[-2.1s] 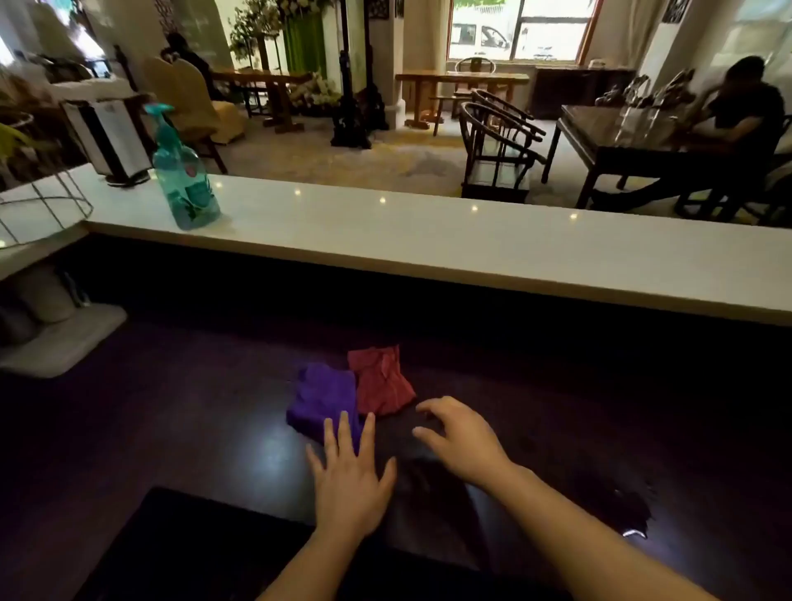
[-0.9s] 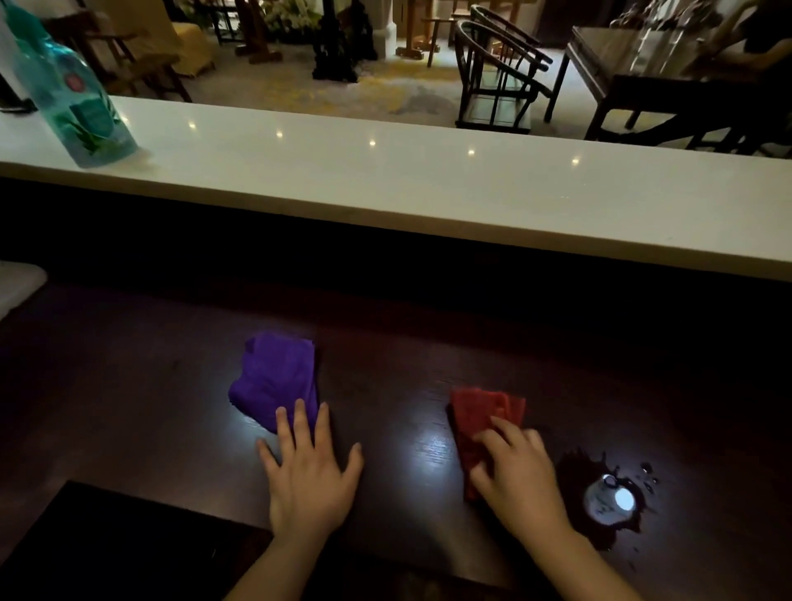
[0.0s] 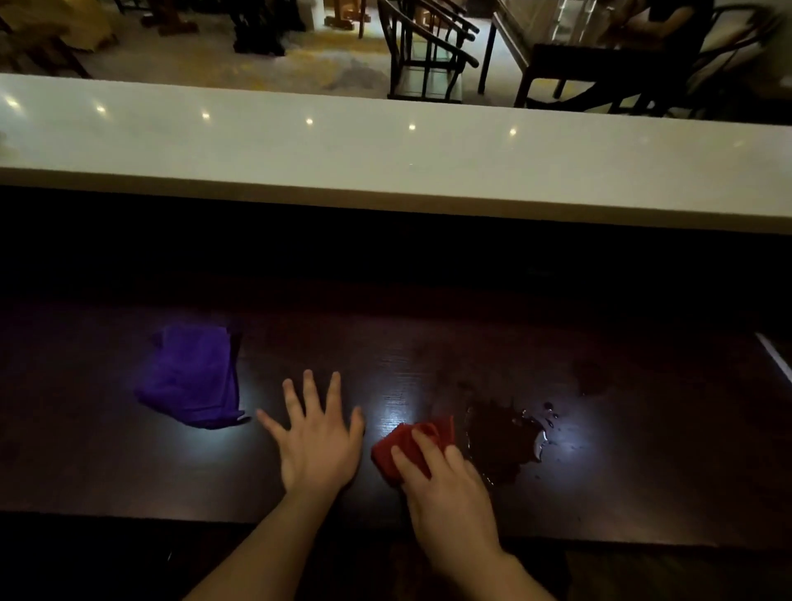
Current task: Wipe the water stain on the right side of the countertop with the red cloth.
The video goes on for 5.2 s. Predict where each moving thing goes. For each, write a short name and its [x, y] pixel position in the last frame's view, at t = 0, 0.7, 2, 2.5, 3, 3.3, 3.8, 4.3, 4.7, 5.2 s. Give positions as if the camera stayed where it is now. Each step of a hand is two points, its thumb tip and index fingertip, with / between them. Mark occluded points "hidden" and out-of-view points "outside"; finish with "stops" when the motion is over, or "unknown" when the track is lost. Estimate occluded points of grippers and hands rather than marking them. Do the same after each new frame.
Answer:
red cloth: [416, 452] [433, 420] [586, 433] [648, 415] [630, 400] [589, 381] [592, 439] [590, 435] [565, 425] [574, 444]
left hand: [356, 407]/[331, 378] [360, 408]/[332, 376] [360, 410]/[332, 379] [357, 410]/[332, 379] [361, 411]/[334, 379] [358, 411]/[333, 380] [357, 412]/[333, 378] [358, 410]/[332, 378] [375, 420]/[361, 379] [372, 417]/[359, 381]
right hand: [406, 507]/[395, 460] [414, 443]/[401, 410] [577, 422]/[591, 398] [641, 409]/[663, 394] [628, 396]/[631, 375] [568, 374]/[569, 350] [572, 447]/[572, 413] [570, 435]/[572, 404] [545, 421]/[550, 390] [557, 448]/[560, 418]

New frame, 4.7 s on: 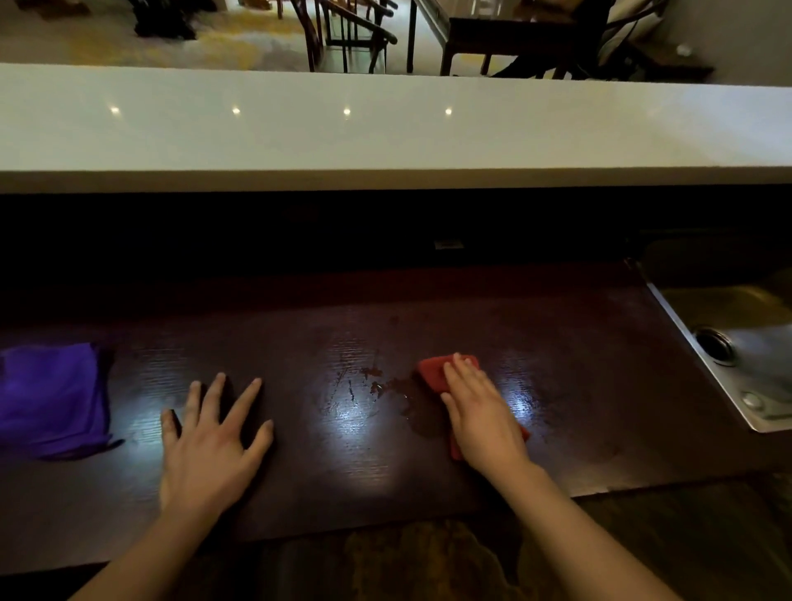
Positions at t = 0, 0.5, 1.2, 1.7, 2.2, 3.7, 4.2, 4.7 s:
red cloth: [460, 397] [470, 413] [483, 355] [441, 323] [475, 342] [396, 444] [408, 412] [410, 382]
right hand: [448, 394]/[453, 363] [461, 419]/[463, 389] [484, 340]/[484, 328] [438, 324]/[423, 310] [491, 310]/[481, 305] [391, 466]/[374, 431] [402, 434]/[394, 400] [405, 397]/[396, 369]

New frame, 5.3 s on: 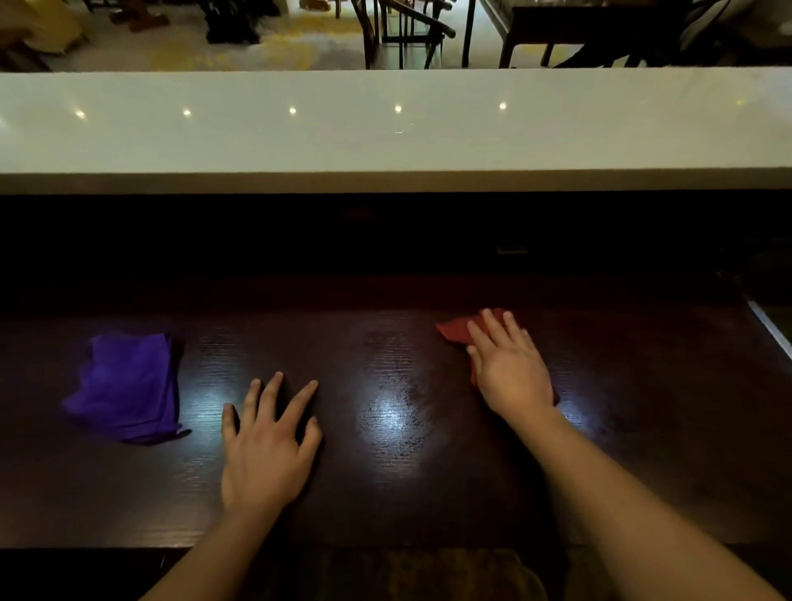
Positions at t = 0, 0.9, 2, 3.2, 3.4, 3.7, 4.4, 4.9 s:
red cloth: [488, 347] [369, 418] [632, 410] [588, 314] [514, 354] [505, 299] [529, 386] [571, 404]
left hand: [313, 420]/[308, 382] [294, 413]/[292, 387] [462, 421]/[444, 375] [463, 420]/[444, 381] [463, 420]/[445, 383] [460, 422]/[443, 386] [454, 422]/[435, 387] [460, 424]/[437, 380]
right hand: [474, 349]/[475, 323] [365, 447]/[359, 408] [622, 415]/[631, 389] [566, 317]/[584, 297] [503, 374]/[498, 343] [483, 312]/[492, 286] [526, 411]/[517, 379] [567, 427]/[559, 393]

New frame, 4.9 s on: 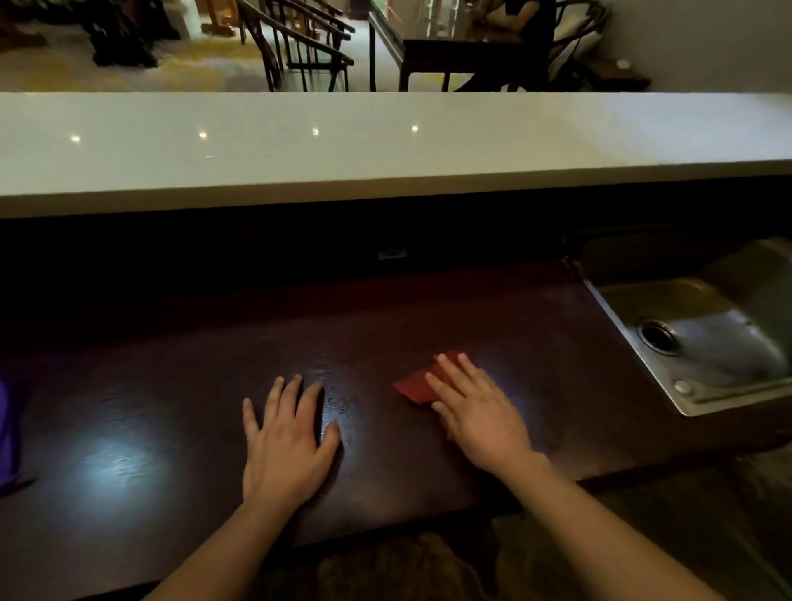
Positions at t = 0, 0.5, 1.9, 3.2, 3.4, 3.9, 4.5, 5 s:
red cloth: [442, 387] [417, 406] [200, 489] [235, 348] [134, 372] [208, 404] [388, 347] [372, 396]
left hand: [335, 420]/[317, 383] [260, 439]/[248, 396] [135, 458]/[138, 418] [106, 484]/[107, 445] [93, 485]/[76, 444] [98, 483]/[94, 442] [113, 482]/[112, 436] [107, 481]/[111, 436]
right hand: [438, 408]/[432, 379] [411, 422]/[407, 392] [197, 533]/[182, 494] [219, 365]/[223, 340] [118, 396]/[115, 372] [206, 428]/[200, 402] [376, 370]/[377, 343] [361, 422]/[358, 389]

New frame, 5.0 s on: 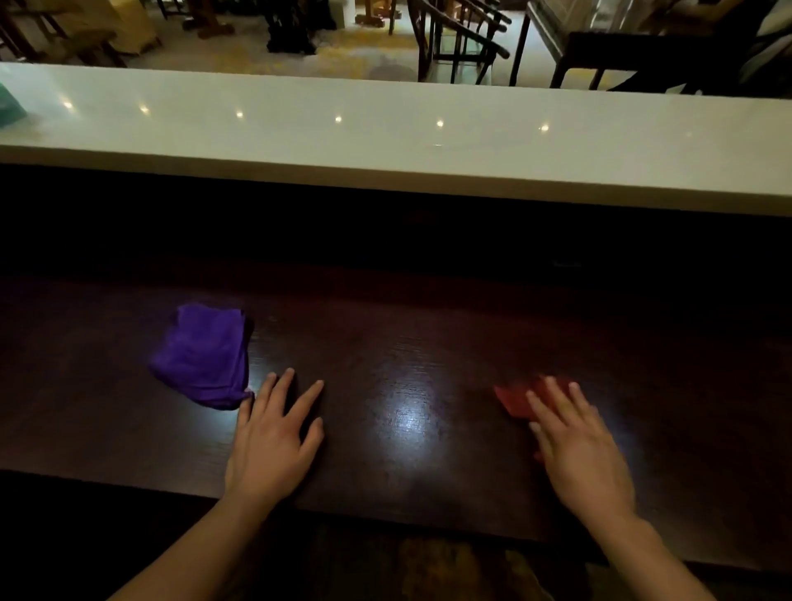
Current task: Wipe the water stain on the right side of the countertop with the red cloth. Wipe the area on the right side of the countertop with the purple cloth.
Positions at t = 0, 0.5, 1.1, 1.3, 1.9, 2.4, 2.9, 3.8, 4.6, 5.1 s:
red cloth: [540, 405] [478, 326] [419, 315] [347, 350] [298, 356] [321, 302] [309, 301] stops
purple cloth: [203, 354] [203, 354] [203, 354] [203, 354] [203, 354] [203, 354] [243, 295] [398, 320] [396, 455] [427, 465]
left hand: [318, 418]/[316, 380] [315, 417]/[315, 381] [313, 420]/[302, 384] [312, 420]/[297, 380] [315, 426]/[300, 395] [316, 429]/[305, 398] [308, 424]/[296, 390] [320, 424]/[310, 377] [310, 417]/[319, 381] [366, 413]/[354, 370]
right hand: [534, 429]/[531, 396] [462, 337]/[466, 316] [408, 328]/[409, 306] [345, 368]/[337, 343] [301, 371]/[276, 359] [281, 307]/[271, 289] [255, 319]/[233, 293] [370, 350]/[371, 325] [406, 524]/[368, 479] [425, 539]/[395, 487]

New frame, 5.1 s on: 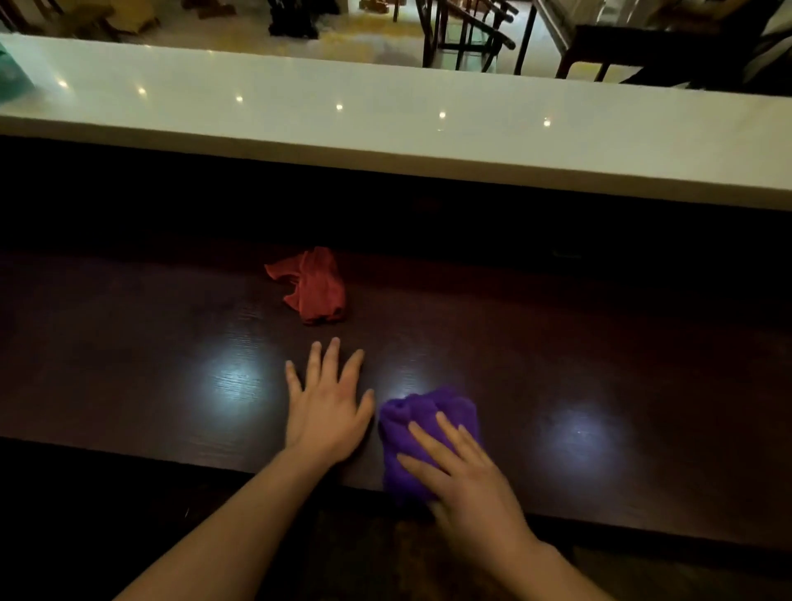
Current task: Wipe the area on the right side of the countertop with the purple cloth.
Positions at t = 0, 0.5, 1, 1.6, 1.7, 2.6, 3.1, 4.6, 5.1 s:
purple cloth: [428, 441] [426, 443] [451, 436] [464, 365] [486, 326] [394, 321] [395, 369] [565, 429] [636, 400]
left hand: [370, 391]/[358, 350] [376, 392]/[382, 362] [384, 395]/[381, 362] [388, 394]/[384, 355] [388, 394]/[384, 355] [386, 402]/[381, 372] [386, 415]/[374, 353] [508, 412]/[503, 370] [510, 416]/[506, 380]
right hand: [425, 509]/[397, 460] [422, 504]/[398, 459] [426, 488]/[416, 435] [448, 399]/[440, 363] [459, 350]/[459, 321] [360, 345]/[356, 322] [388, 408]/[368, 383] [533, 458]/[529, 422] [594, 413]/[601, 384]

